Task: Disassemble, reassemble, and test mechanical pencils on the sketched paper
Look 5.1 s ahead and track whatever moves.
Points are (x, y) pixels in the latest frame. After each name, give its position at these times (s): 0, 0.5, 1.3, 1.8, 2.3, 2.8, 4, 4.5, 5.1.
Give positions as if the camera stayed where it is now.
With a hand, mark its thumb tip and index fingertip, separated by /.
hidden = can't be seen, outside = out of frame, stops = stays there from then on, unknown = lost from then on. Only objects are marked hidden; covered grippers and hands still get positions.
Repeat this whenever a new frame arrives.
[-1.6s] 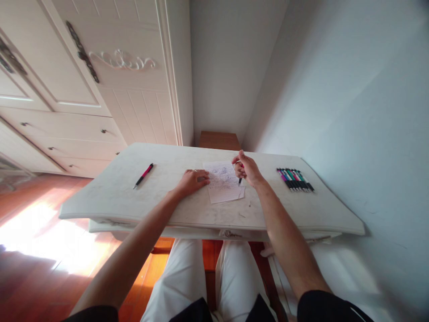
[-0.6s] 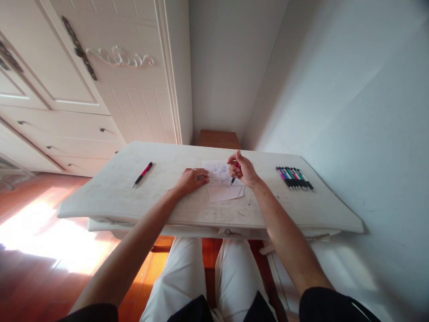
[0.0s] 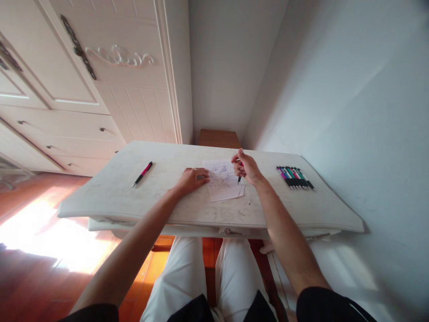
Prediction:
pink and black mechanical pencil: (241, 173) (240, 171) (239, 173) (239, 171) (240, 169) (222, 175) (217, 178) (219, 177) (224, 176)
right hand: (241, 148)/(235, 162) (242, 148)/(235, 161) (239, 150)/(233, 164) (240, 149)/(234, 162) (247, 146)/(237, 159) (229, 158)/(223, 167) (222, 161)/(215, 173) (225, 160)/(217, 171) (228, 155)/(221, 168)

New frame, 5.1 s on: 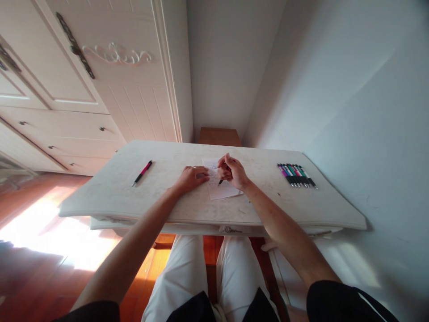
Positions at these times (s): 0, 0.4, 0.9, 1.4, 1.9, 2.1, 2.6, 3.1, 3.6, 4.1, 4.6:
pink and black mechanical pencil: (224, 174) (223, 176) (223, 175) (220, 176) (220, 176) (224, 169) (229, 161) (227, 164) (228, 160) (227, 153) (228, 154)
right hand: (227, 153)/(220, 166) (227, 154)/(219, 168) (227, 156)/(219, 168) (224, 158)/(217, 169) (225, 158)/(217, 169) (236, 147)/(227, 160) (245, 144)/(231, 158) (236, 146)/(231, 159) (248, 145)/(231, 157) (241, 146)/(230, 151) (245, 143)/(233, 151)

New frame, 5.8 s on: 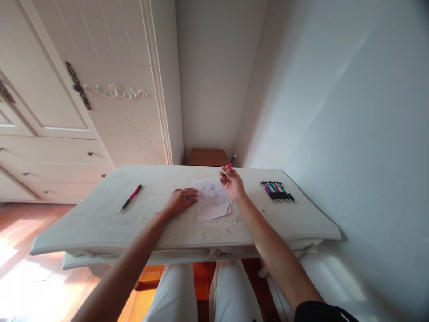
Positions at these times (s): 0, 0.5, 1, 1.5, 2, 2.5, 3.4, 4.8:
pink and black mechanical pencil: (230, 165) (225, 161) (248, 182) (296, 183) (305, 187) (292, 192) (290, 192) (287, 190)
right hand: (226, 171)/(228, 168) (226, 173)/(226, 169) (255, 183)/(255, 184) (302, 175)/(304, 175) (297, 178)/(300, 176) (290, 186)/(290, 188) (289, 186)/(285, 186) (283, 183)/(280, 183)

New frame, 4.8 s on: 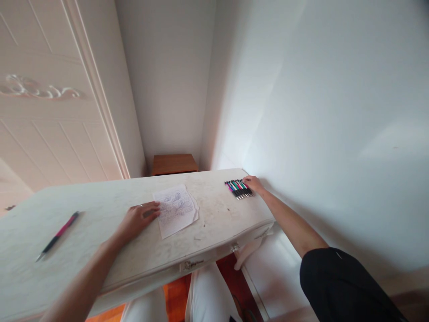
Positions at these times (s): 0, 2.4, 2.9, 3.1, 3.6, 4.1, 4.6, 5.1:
pink and black mechanical pencil: (59, 234) (59, 234) (59, 234) (59, 234) (59, 234) (59, 234) (60, 232) (121, 207)
left hand: (161, 212)/(161, 210) (161, 212)/(161, 210) (161, 212)/(160, 210) (161, 212)/(161, 210) (158, 210)/(159, 207) (127, 205)/(133, 202) (71, 230)/(65, 224) (122, 204)/(117, 200)
right hand: (244, 180)/(242, 181) (238, 186)/(240, 182) (234, 186)/(240, 182) (230, 188)/(238, 180) (194, 200)/(192, 203) (189, 195)/(188, 197) stops

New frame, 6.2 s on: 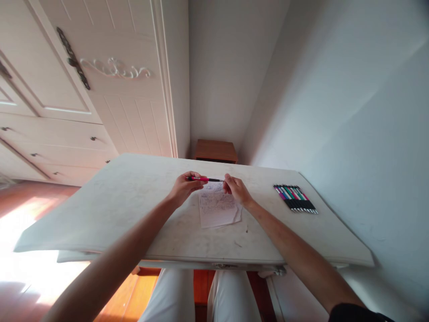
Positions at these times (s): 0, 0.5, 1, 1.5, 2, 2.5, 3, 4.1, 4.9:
pink and black mechanical pencil: (205, 180) (206, 179) (210, 179) (217, 177) (217, 179) (217, 182) (216, 181) stops
left hand: (205, 182)/(199, 178) (207, 182)/(201, 178) (210, 184)/(205, 179) (209, 181)/(205, 178) (206, 182)/(206, 182) (204, 182)/(204, 189) (203, 177)/(201, 193) (207, 179)/(203, 176) (208, 181)/(205, 177)
right hand: (226, 175)/(224, 190) (225, 173)/(224, 188) (227, 174)/(225, 188) (233, 172)/(235, 185) stops

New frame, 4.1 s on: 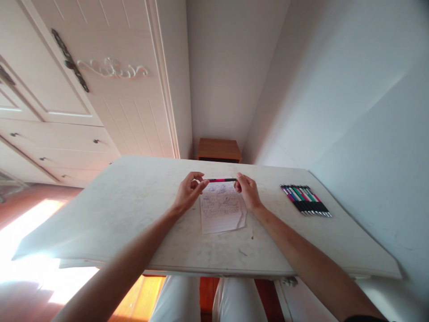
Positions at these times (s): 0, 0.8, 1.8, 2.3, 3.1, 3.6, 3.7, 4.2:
left hand: (207, 181)/(204, 178) (209, 183)/(206, 179) (202, 175)/(200, 188) (199, 175)/(198, 187) (200, 175)/(199, 188) (200, 175)/(199, 188) (200, 175)/(199, 188) (203, 178)/(201, 189)
right hand: (239, 173)/(239, 187) (239, 173)/(239, 188) (238, 173)/(236, 187) (243, 175)/(241, 174) (247, 183)/(240, 182) (245, 181)/(239, 178) (243, 178)/(238, 176) (229, 182)/(228, 192)

